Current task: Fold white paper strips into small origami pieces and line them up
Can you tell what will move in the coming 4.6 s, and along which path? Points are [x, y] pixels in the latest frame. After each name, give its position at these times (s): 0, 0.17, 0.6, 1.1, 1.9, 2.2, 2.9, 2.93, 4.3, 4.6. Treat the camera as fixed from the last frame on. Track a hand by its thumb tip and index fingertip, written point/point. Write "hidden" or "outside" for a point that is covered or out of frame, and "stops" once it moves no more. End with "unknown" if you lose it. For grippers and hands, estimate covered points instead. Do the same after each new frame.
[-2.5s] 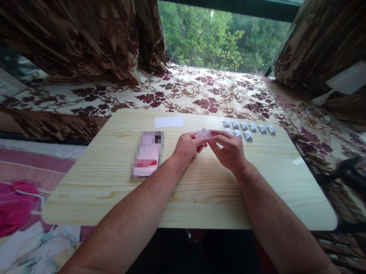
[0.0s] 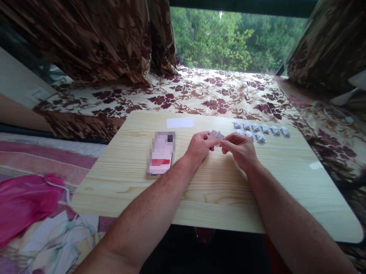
small white folded origami paper: [217, 136] [216, 137] [216, 138] [216, 138] [216, 138] [216, 139] [216, 139] [216, 139] [223, 137] [224, 138]

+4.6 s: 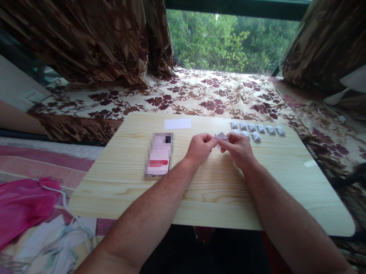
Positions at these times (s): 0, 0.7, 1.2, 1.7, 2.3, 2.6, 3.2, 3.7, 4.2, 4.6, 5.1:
left hand: [218, 139]/[215, 145] [216, 136]/[213, 141] [219, 137]/[215, 141] [218, 139]/[215, 143] [219, 139]/[215, 143] [219, 139]/[215, 143] [219, 139]/[215, 144] [220, 138]/[216, 141] [217, 136]/[214, 137] [216, 136]/[214, 132] [212, 137]/[216, 133]
right hand: [218, 141]/[223, 145] [218, 138]/[220, 144] [218, 139]/[220, 145] [220, 138]/[221, 142] [219, 139]/[221, 143] [219, 138]/[221, 143] [219, 139]/[221, 144] [221, 137]/[222, 142] [221, 137]/[221, 135] [222, 137]/[224, 130] [223, 136]/[223, 132]

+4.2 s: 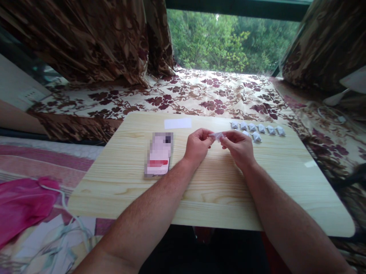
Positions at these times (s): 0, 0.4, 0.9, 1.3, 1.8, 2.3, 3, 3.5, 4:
small white folded origami paper: [217, 135] [217, 135] [218, 134] [217, 140] [216, 138] [218, 137] [220, 141] [219, 141] [218, 145]
left hand: [218, 136]/[214, 137] [216, 136]/[214, 132] [213, 137]/[216, 133] [217, 135]/[211, 126] [216, 138]/[214, 133] [217, 137]/[213, 132] [218, 140]/[216, 138] stops
right hand: [221, 137]/[221, 135] [222, 137]/[224, 130] [223, 136]/[223, 132] [220, 140]/[222, 136] [219, 140]/[223, 128] [221, 138]/[223, 139] stops

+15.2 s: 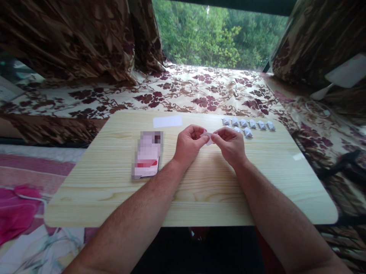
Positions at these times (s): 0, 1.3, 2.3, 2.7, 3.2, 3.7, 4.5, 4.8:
left hand: [210, 137]/[206, 132] [210, 135]/[207, 140] [210, 138]/[207, 142] [208, 138]/[206, 142] [205, 131]/[202, 130] [209, 136]/[206, 130] [207, 137]/[203, 133] [210, 136]/[206, 127]
right hand: [211, 135]/[213, 137] [211, 138]/[215, 141] [210, 139]/[212, 142] [209, 140]/[211, 142] [206, 140]/[209, 139] [209, 139]/[212, 140] [211, 137]/[214, 138] [211, 136]/[213, 130]

